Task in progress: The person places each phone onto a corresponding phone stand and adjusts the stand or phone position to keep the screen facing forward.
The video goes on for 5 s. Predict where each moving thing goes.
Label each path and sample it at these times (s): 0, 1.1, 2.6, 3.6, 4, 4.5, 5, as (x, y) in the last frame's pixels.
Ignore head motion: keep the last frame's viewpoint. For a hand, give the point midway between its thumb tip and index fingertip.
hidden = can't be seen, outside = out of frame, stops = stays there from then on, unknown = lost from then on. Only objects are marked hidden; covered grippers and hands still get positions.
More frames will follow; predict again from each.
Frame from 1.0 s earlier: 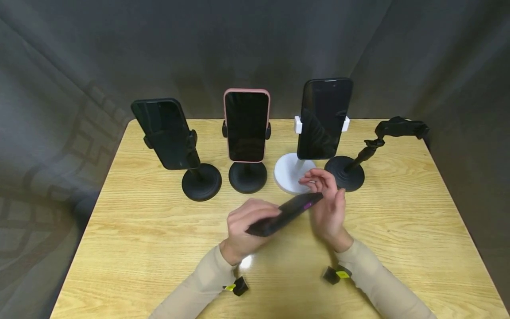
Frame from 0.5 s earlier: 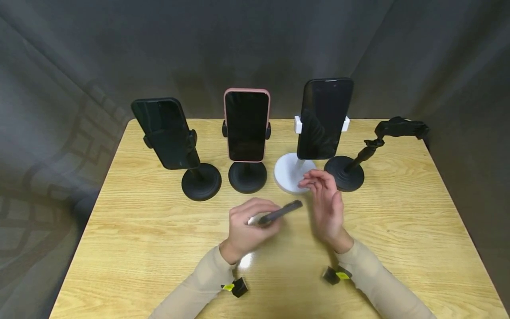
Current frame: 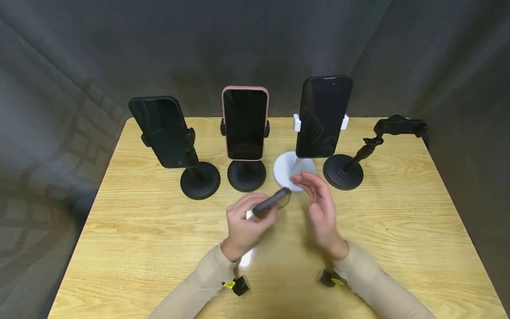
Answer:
black smartphone: (271, 203) (273, 200) (288, 206) (297, 209) (299, 209) stops
left hand: (276, 207) (280, 204) (288, 214) (293, 223) (294, 224) stops
right hand: (309, 187) (281, 192) (283, 199) (300, 199) (302, 199) (302, 200) (306, 201)

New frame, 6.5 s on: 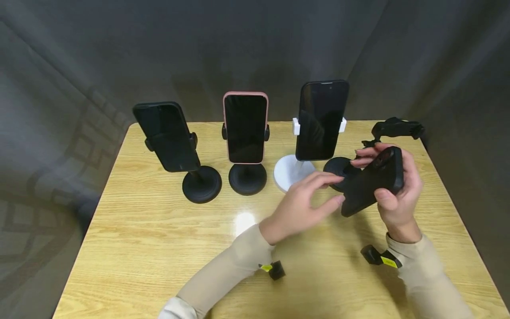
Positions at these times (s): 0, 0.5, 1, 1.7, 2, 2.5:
black smartphone: (372, 182) (399, 157) (406, 147) (415, 135) (413, 134) (411, 132)
left hand: (347, 192) (377, 164) (392, 139) (398, 125) stops
right hand: (381, 166) (409, 137) unknown

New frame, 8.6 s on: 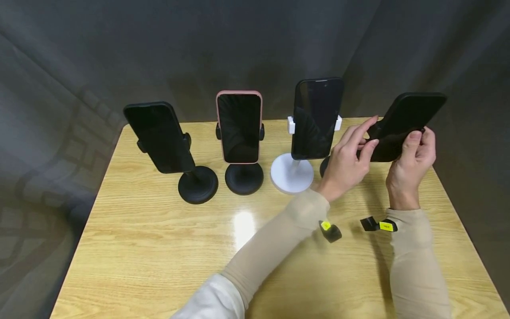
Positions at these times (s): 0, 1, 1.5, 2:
left hand: (383, 130) (384, 127) (382, 130) (375, 140)

